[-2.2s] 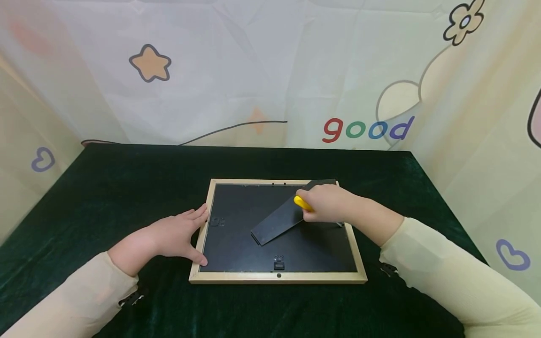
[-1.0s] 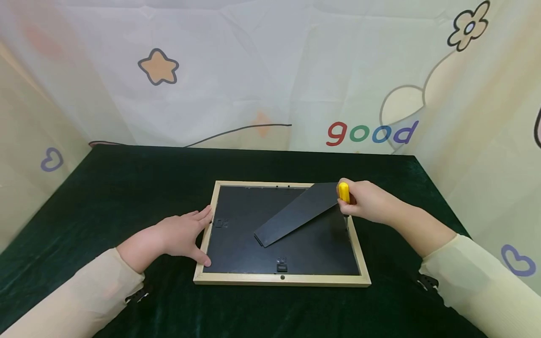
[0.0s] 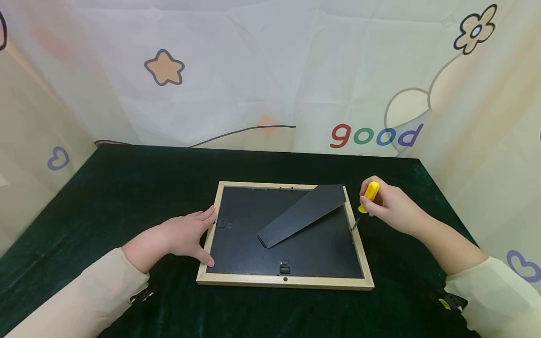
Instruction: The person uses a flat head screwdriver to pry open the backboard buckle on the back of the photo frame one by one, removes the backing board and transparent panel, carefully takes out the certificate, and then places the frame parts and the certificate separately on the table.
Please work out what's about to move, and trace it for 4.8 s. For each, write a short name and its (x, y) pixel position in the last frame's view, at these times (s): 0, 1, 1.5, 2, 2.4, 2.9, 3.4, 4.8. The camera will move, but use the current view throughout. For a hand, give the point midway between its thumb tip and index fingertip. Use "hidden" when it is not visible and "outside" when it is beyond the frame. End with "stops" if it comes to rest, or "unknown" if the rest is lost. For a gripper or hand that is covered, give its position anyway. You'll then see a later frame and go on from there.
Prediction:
yellow-handled flat head screwdriver: (364, 206) (392, 277) (391, 281) stops
right hand: (357, 196) (372, 243) (371, 247) (366, 231) (348, 194) (332, 189) (334, 187) unknown

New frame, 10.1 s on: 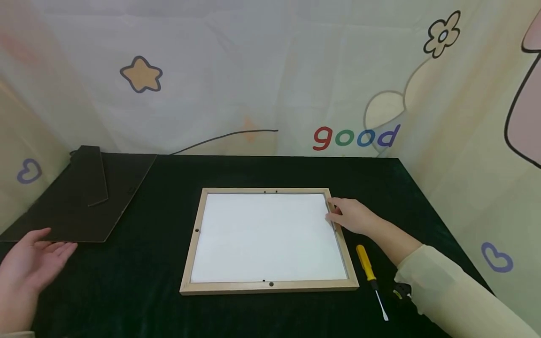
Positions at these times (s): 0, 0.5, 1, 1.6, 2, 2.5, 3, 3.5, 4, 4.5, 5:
red-bordered paper certificate: (268, 236) (268, 236) (268, 236) (268, 236) (268, 236) (267, 235) (267, 232) (270, 234) (277, 227) (291, 222) (304, 219)
right hand: (326, 207) (320, 212) (319, 216) (319, 216) (320, 218) (320, 217) (313, 211) (324, 216) (333, 218) (344, 221) (355, 227)

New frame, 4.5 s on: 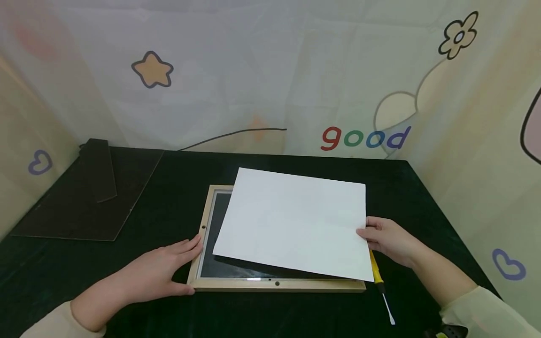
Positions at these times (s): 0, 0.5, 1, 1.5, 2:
red-bordered paper certificate: (298, 223) (310, 219) (328, 215) (338, 210) (368, 187)
right hand: (352, 222) (363, 230) (371, 234) (376, 234) (396, 224)

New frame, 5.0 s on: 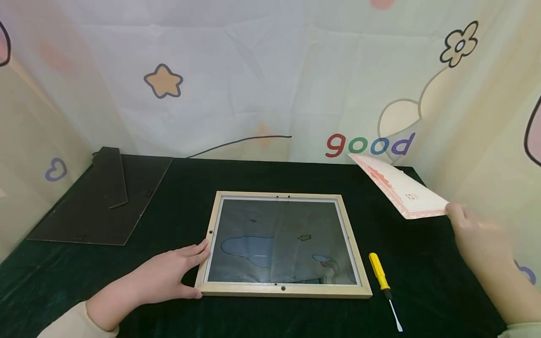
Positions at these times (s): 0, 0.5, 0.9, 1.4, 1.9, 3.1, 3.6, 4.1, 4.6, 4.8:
red-bordered paper certificate: (401, 190) (391, 202) (389, 205) stops
wooden photo frame: (282, 241) (282, 241) (282, 241) (282, 241) (281, 241) (279, 252) (279, 250) (280, 255) stops
transparent panel: (282, 240) (282, 240) (282, 240) (282, 240) (282, 240) (279, 250) (279, 248) (279, 252) stops
left hand: (216, 265) (216, 265) (216, 265) (218, 256) (217, 247) (210, 251) (209, 242) (213, 251) (217, 257) (217, 259)
right hand: (446, 208) (411, 239) (398, 245) (379, 241) (349, 246) (353, 263) (353, 266) stops

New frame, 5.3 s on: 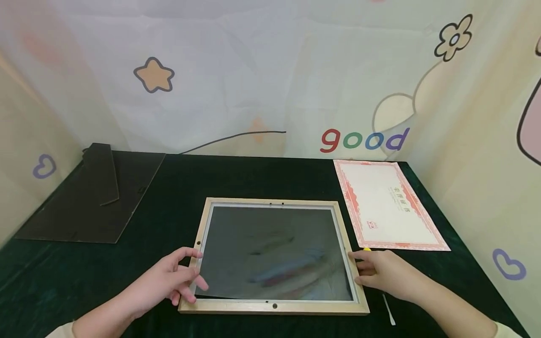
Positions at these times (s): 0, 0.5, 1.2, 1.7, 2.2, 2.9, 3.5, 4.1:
transparent panel: (273, 251) (272, 246) (270, 236) (273, 223) (271, 205) (271, 190) (271, 181) (270, 178)
left hand: (209, 255) (209, 254) (203, 248) (209, 231) (211, 216) (218, 200) (223, 189) (222, 185)
right hand: (348, 263) (346, 262) (342, 248) (341, 232) (336, 216) (332, 200) (328, 189) (323, 189)

